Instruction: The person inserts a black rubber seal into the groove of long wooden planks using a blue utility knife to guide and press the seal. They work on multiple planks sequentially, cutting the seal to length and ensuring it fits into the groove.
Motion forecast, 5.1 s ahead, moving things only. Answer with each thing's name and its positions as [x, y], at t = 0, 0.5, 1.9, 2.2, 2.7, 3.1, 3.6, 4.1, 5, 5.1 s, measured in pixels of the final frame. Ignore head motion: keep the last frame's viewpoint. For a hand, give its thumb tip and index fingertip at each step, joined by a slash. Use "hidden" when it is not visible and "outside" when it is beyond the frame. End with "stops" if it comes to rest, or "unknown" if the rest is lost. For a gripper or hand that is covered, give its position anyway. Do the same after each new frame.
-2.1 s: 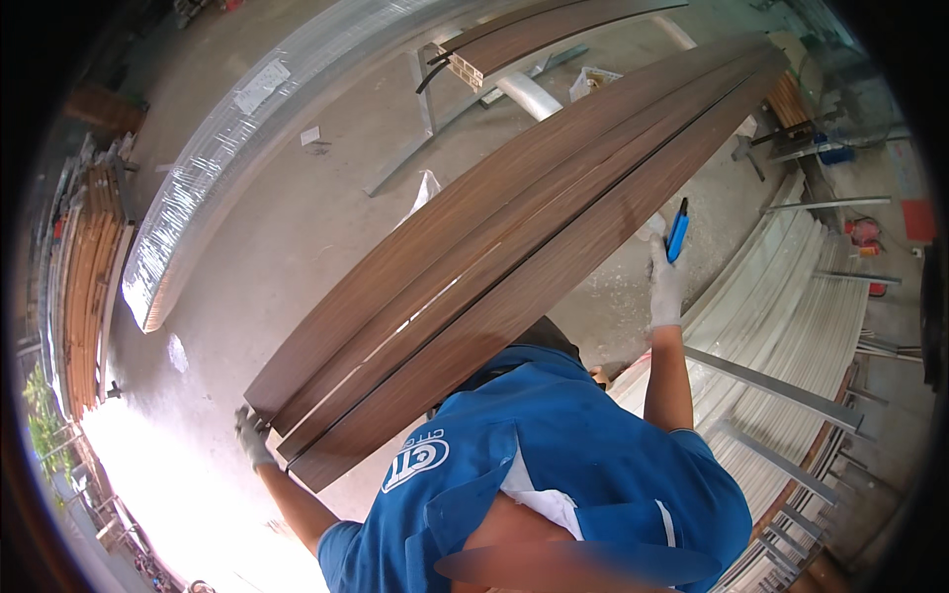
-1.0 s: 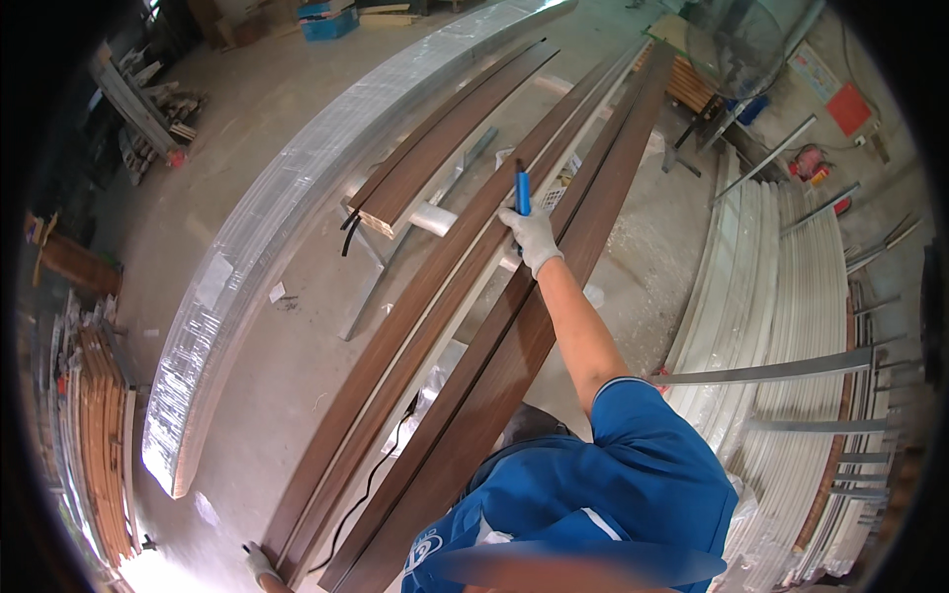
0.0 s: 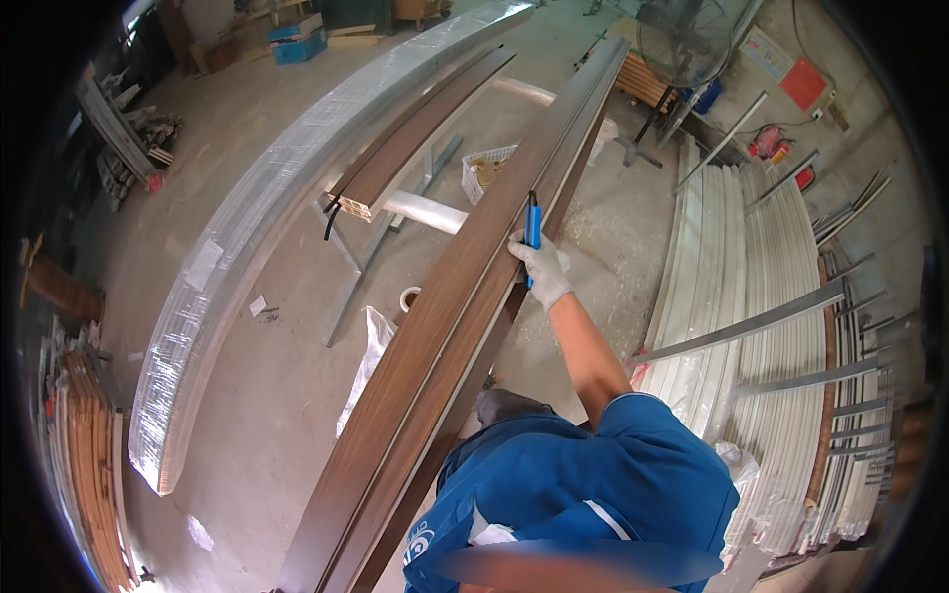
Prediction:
blue utility knife: [532, 225] [546, 238] [565, 187] [584, 196] [575, 261] [641, 216] [674, 238] [691, 252] [682, 118] [673, 105]
long brown grooved plank: [477, 285] [481, 304] [440, 384] [463, 187] stops
black rubber seal strip: hidden hidden outside [305, 571] [283, 448] [279, 273] [502, 169] [529, 120] [618, 107] [622, 106]
left hand: [280, 555]/[290, 564] outside [303, 585]/[318, 573] outside/[264, 589] [146, 464]/[162, 443] unknown
right hand: [508, 244]/[512, 238] [527, 255]/[530, 252] [547, 200]/[551, 198] [559, 206]/[566, 200] [578, 262]/[566, 254] [637, 221]/[626, 217] [681, 239]/[668, 230] [685, 254]/[685, 250] [676, 116]/[675, 115] [670, 105]/[669, 102]

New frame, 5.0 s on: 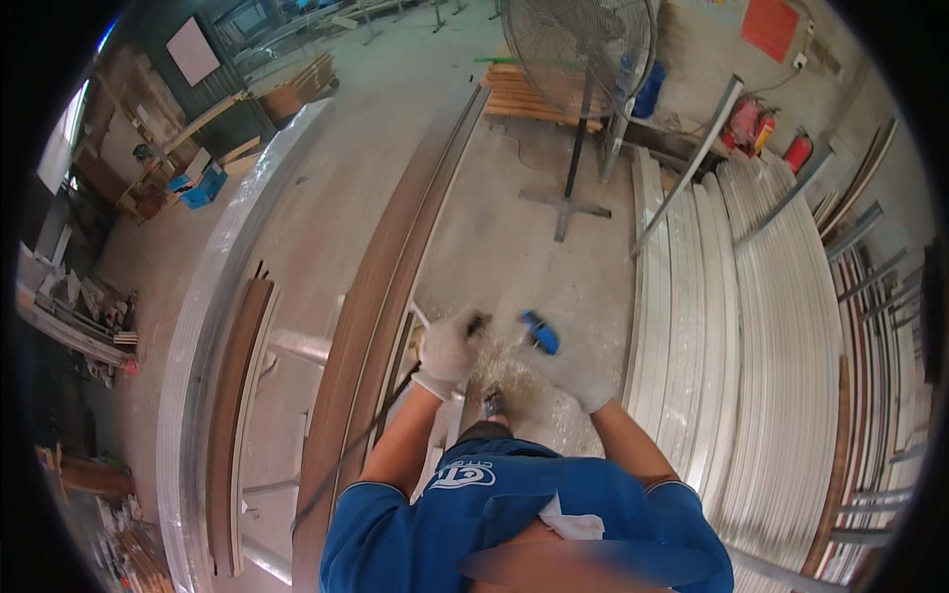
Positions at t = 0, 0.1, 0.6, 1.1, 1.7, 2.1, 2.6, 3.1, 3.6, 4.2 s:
blue utility knife: [541, 334] [519, 302] [578, 154] [526, 123] [497, 113] [495, 108] [500, 69] [502, 78] [486, 84] [488, 86]
long brown grooved plank: [363, 348] [363, 348] [363, 348] [363, 348] [428, 138] [428, 130] [441, 78] stops
black rubber seal strip: [378, 415] [396, 388] [404, 305] [420, 173] [409, 174] [407, 167] [426, 134] [435, 142] [435, 149] [426, 150]
left hand: [481, 325]/[480, 318] [500, 304]/[498, 294] [555, 173]/[550, 164] [427, 158]/[422, 161] [423, 150]/[419, 157] [426, 141]/[421, 147] [464, 110]/[461, 114] [483, 108]/[476, 107] [480, 109]/[476, 112] [478, 97]/[468, 87]
right hand: [521, 346]/[529, 324] [505, 316]/[512, 290] [562, 154]/[563, 159] [513, 118]/[513, 126] [486, 110]/[490, 122] [484, 106]/[488, 116] [491, 67]/[490, 77] [490, 78]/[495, 82] [477, 89]/[486, 93] [476, 88]/[482, 94]

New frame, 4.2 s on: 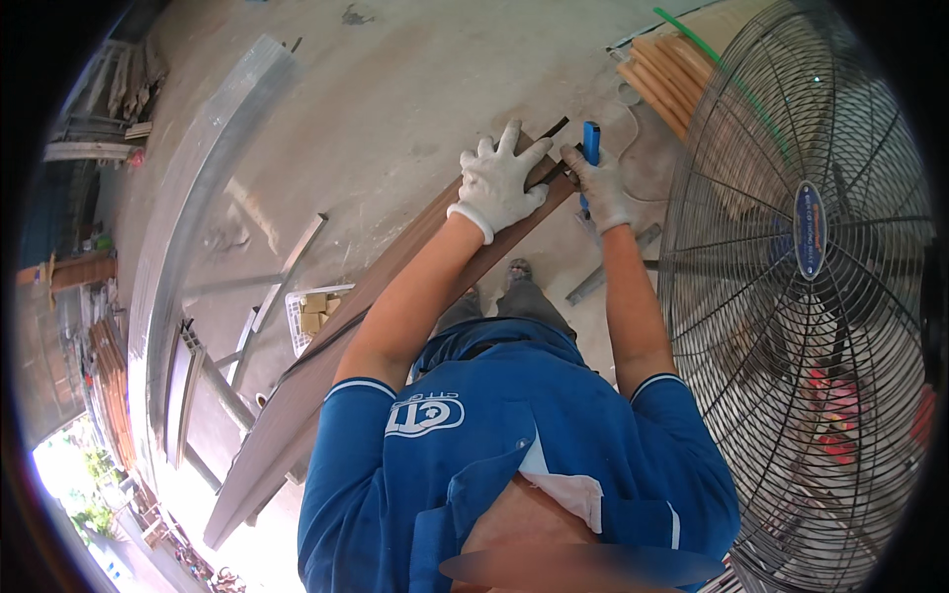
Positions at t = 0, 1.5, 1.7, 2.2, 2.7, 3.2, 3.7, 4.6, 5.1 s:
blue utility knife: [590, 153] [589, 158] [592, 160] [594, 160] [591, 163] [592, 166] [589, 161] [571, 176] [556, 189]
black rubber seal strip: [341, 329] [360, 318] [364, 319] [367, 317] [361, 318] [320, 340] [319, 337] [310, 344] [434, 260]
left hand: [539, 186]/[540, 145] [478, 259]/[471, 254] [487, 259]/[477, 263] [492, 238]/[478, 238] [507, 218]/[497, 194] [533, 195]/[544, 153] [546, 178]/[549, 152] [548, 178]/[547, 150] [506, 170]/[496, 146]
right hand: [561, 145]/[569, 157] [560, 154]/[564, 158] [565, 155]/[565, 154] [566, 153]/[570, 156] [563, 154]/[565, 158] [566, 154]/[565, 151] [562, 152]/[562, 149] [571, 180]/[577, 172] [550, 195]/[562, 185]

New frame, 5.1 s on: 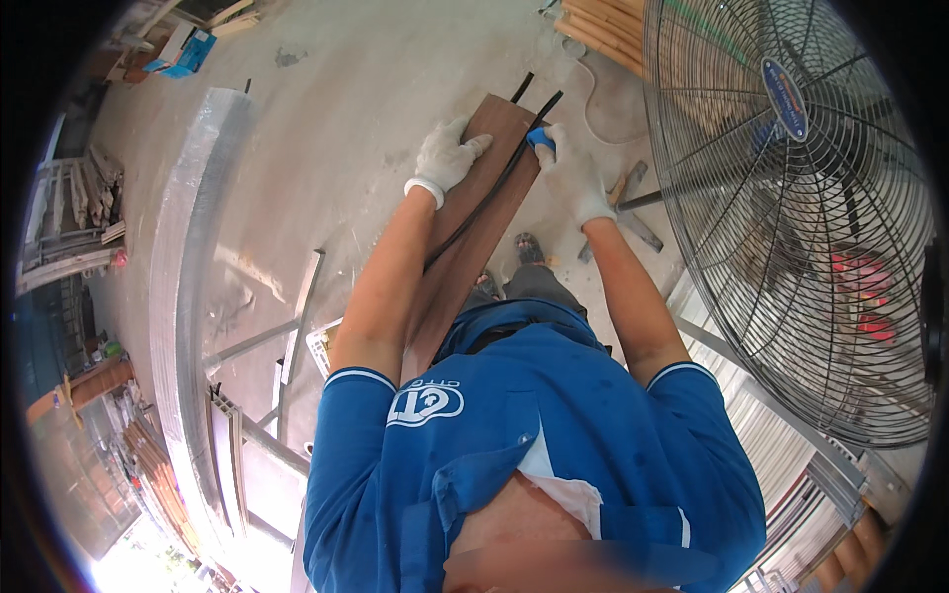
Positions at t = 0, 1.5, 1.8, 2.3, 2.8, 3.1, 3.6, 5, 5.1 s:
blue utility knife: [541, 141] [566, 167] [533, 178] [557, 123] [521, 181] [463, 284] [453, 294] [390, 416] [385, 430]
black rubber seal strip: [445, 245] [424, 336] [402, 349] [414, 350] [418, 342] [375, 367] [392, 450] [367, 456] [367, 457]
left hand: [488, 137]/[471, 119] [429, 358]/[420, 353] [418, 361]/[409, 348] [418, 365]/[414, 357] [424, 357]/[418, 349] [427, 349]/[422, 340] [379, 482]/[381, 470] [354, 492]/[352, 485] [354, 492]/[352, 485]
right hand: [537, 148]/[545, 136] [565, 180]/[573, 152] [533, 191]/[538, 162] [554, 135]/[566, 117] [522, 195]/[531, 172] [468, 299]/[471, 270] [455, 308]/[461, 276] [393, 424]/[392, 405] [386, 436]/[384, 420]

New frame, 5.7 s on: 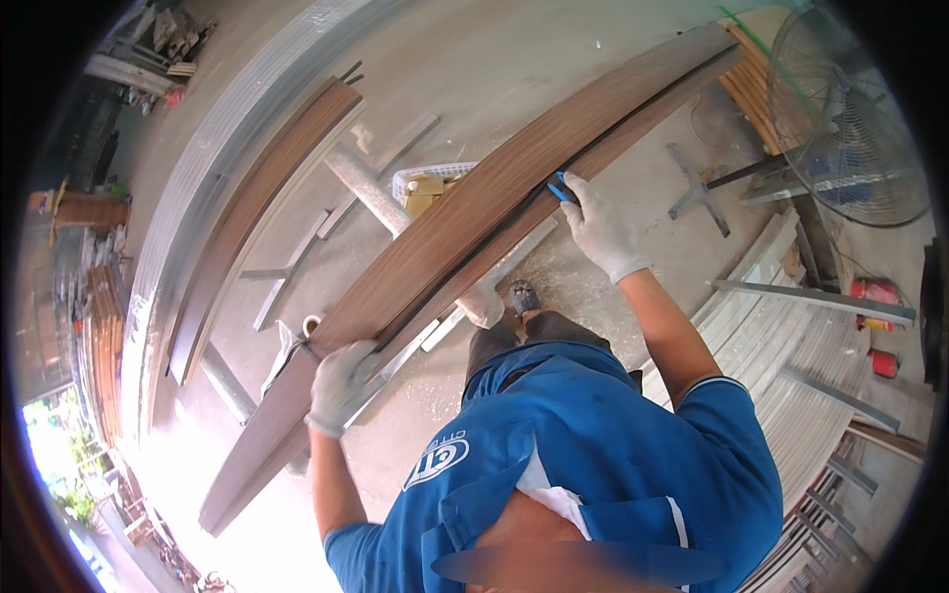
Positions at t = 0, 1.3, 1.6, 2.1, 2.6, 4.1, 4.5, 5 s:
blue utility knife: [562, 188] [450, 293] [419, 325] [414, 327] [428, 314] [339, 424] [381, 355] [302, 435]
black rubber seal strip: [445, 279] [389, 348] [374, 353] [363, 366] [333, 398] [313, 408] [301, 421] [277, 450]
left hand: [381, 365]/[379, 349] [369, 373]/[368, 364] [362, 374]/[359, 367] [280, 477]/[282, 472] [289, 460]/[281, 455] [253, 488]/[252, 482] [258, 483]/[252, 475] [266, 480]/[264, 473]
right hand: [565, 201]/[567, 173] [448, 306]/[458, 282] [418, 341]/[423, 314] [414, 338]/[415, 311] [424, 325]/[435, 303] [337, 433]/[341, 412] [377, 364]/[389, 344] [303, 447]/[309, 431]

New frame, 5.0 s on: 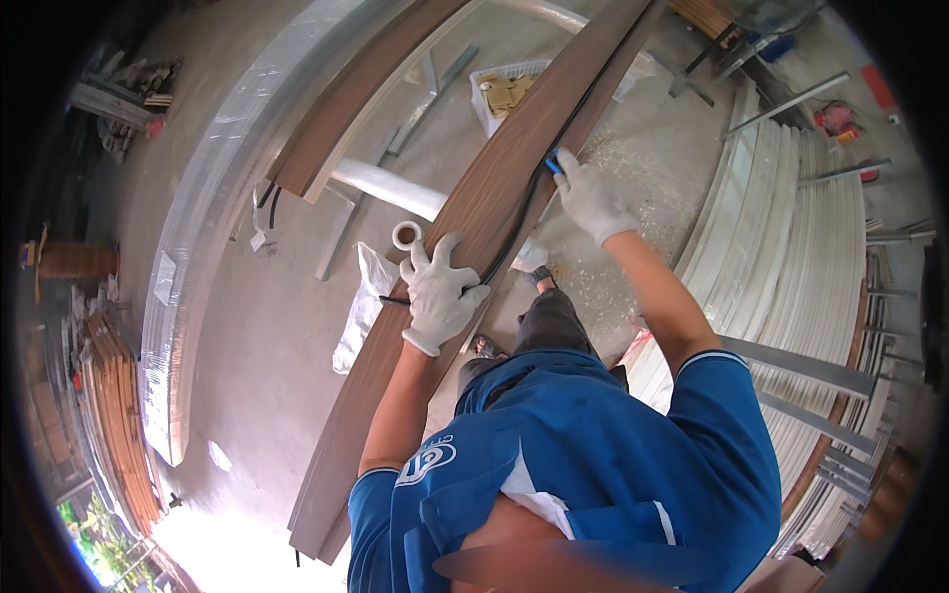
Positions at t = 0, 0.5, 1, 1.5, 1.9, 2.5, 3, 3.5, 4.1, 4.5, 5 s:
blue utility knife: [555, 163] [555, 195] [588, 174] [583, 215] [550, 249] [546, 172] [528, 217] [532, 214] [526, 216] stops
black rubber seal strip: [534, 178] [534, 174] [511, 211] [482, 253] [466, 297] [479, 263] [451, 332] [445, 343] [444, 328] stops
left hand: [483, 293]/[476, 286] [478, 288]/[468, 280] [345, 355]/[343, 352] [373, 455]/[374, 449] [377, 463]/[369, 455] [380, 468]/[369, 460] [382, 470]/[376, 461] [381, 467]/[375, 461] [363, 460]/[360, 447] [387, 459]/[383, 456] [381, 458]/[378, 452]
right hand: [559, 177]/[563, 155] [553, 205]/[558, 183] [585, 181]/[588, 166] [572, 225]/[580, 201] [542, 259]/[550, 234] [547, 177]/[551, 155] [524, 226]/[533, 203] stops

